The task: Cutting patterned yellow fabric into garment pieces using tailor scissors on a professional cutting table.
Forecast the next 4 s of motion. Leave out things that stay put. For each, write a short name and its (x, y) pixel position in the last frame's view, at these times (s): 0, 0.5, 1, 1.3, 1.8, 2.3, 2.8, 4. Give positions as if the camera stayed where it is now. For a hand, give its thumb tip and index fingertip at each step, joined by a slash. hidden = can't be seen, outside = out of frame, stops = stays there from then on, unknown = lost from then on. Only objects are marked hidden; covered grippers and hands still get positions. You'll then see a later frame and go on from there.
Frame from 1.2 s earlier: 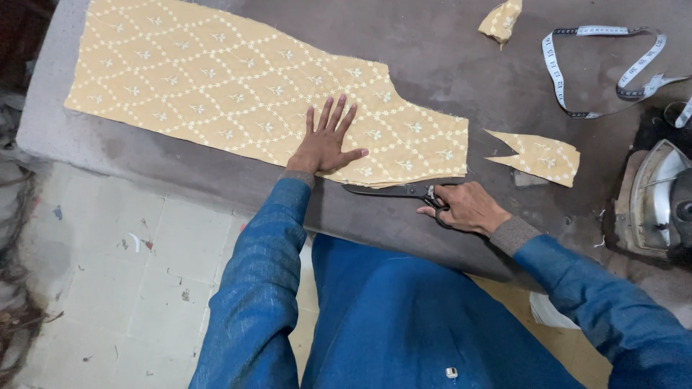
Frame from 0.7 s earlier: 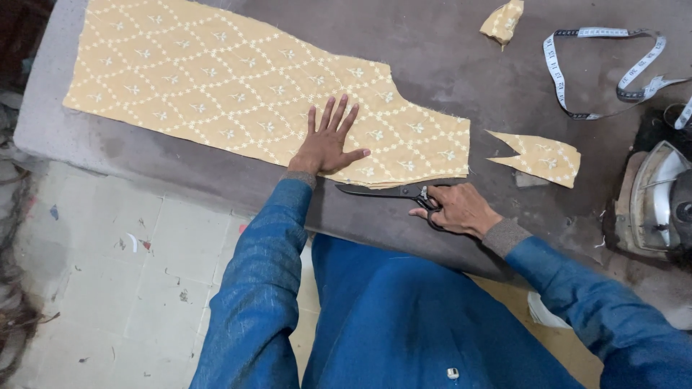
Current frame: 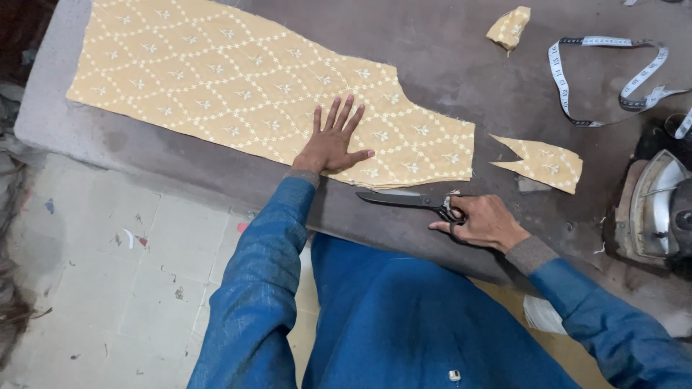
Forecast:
black tailor scissors: (426, 202) (442, 202) (443, 204) (423, 202) (408, 197) (425, 198) (393, 191) (392, 190)
left hand: (377, 152)/(364, 107) (363, 191)/(364, 169) (356, 175)/(355, 170) (349, 187)/(352, 174) (351, 173)/(353, 170) (349, 166)/(352, 165) (341, 162)/(346, 153) (320, 166)/(317, 137)
right hand: (436, 226)/(462, 219) (452, 225)/(478, 222) (450, 229)/(477, 225) (431, 226)/(458, 220) (416, 221)/(440, 213) (432, 222)/(458, 215) (404, 216)/(427, 204) (400, 208)/(425, 208)

